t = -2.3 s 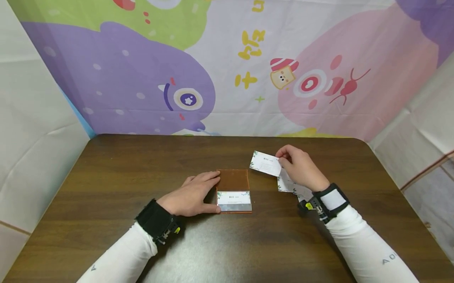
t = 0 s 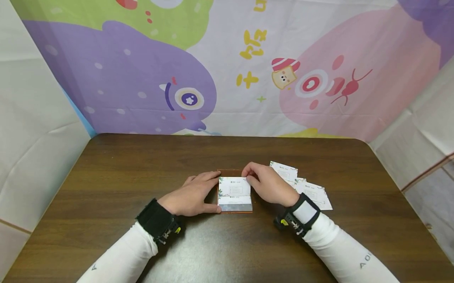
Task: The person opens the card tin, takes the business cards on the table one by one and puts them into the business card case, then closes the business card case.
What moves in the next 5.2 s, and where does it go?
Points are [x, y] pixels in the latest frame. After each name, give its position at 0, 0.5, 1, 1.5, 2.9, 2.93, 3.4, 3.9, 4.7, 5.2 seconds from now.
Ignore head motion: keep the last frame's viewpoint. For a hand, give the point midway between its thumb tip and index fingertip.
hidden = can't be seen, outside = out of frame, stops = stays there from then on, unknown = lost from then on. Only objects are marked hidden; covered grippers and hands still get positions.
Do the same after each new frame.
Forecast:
white floral business card: [234, 187] [235, 193] [235, 197] stops
right hand: [242, 175] [241, 180] [241, 185] [241, 187] [246, 185] [247, 185] [257, 182] [272, 181] [293, 183] [304, 186]

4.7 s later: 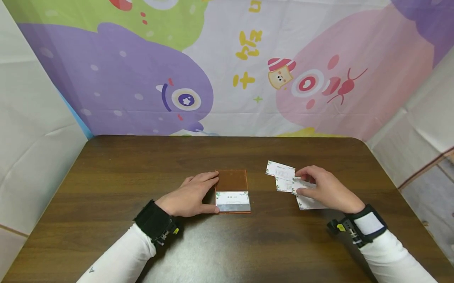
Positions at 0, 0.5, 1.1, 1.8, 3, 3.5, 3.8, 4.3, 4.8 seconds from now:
white floral business card: [305, 188] [305, 188] [305, 188] [308, 189] [290, 176] [274, 170] [266, 169] [253, 169] [242, 174]
right hand: [291, 182] [301, 185] [307, 188] [309, 187] [297, 170] [282, 164] [275, 162] [262, 162] [251, 165]

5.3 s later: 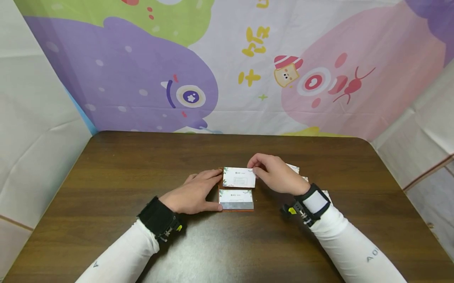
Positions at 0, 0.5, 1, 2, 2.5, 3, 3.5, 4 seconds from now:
white floral business card: [239, 178] [237, 182] [235, 186] [236, 193] stops
right hand: [248, 167] [245, 171] [244, 174] [243, 182] [243, 185] stops

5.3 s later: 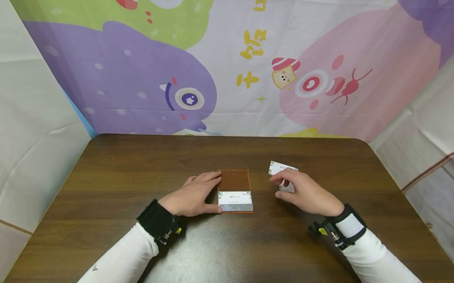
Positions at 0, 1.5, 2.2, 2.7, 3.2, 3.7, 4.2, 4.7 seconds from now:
white floral business card: [318, 200] [318, 200] [316, 201] [313, 201] [305, 194] [294, 186] [279, 180] [266, 178]
right hand: [269, 186] [309, 194] [313, 198] [313, 190] [306, 184] [298, 178] [284, 173] [272, 170]

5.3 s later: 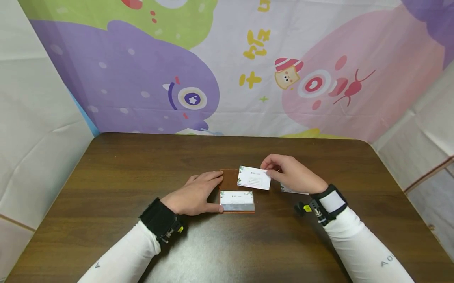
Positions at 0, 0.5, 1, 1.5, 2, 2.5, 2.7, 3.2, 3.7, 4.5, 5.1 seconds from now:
white floral business card: [254, 178] [244, 181] [237, 184] [236, 188] [236, 193] [236, 196] stops
right hand: [260, 170] [250, 171] [243, 174] [243, 177] [241, 182] [242, 186] [242, 188] [242, 190] [242, 192] [255, 181] [268, 173]

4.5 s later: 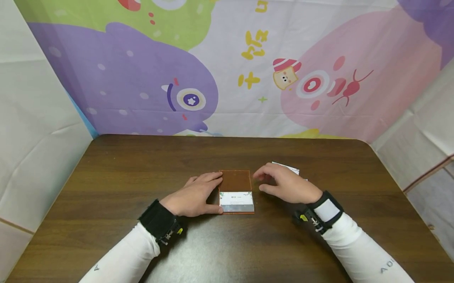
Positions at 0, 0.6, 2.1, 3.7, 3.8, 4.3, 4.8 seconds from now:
white floral business card: [289, 167] [289, 167] [289, 167] [285, 171] [285, 171] [278, 169] [267, 170]
right hand: [254, 181] [267, 174] [286, 172] [289, 165] [288, 164] [281, 162] [271, 162]

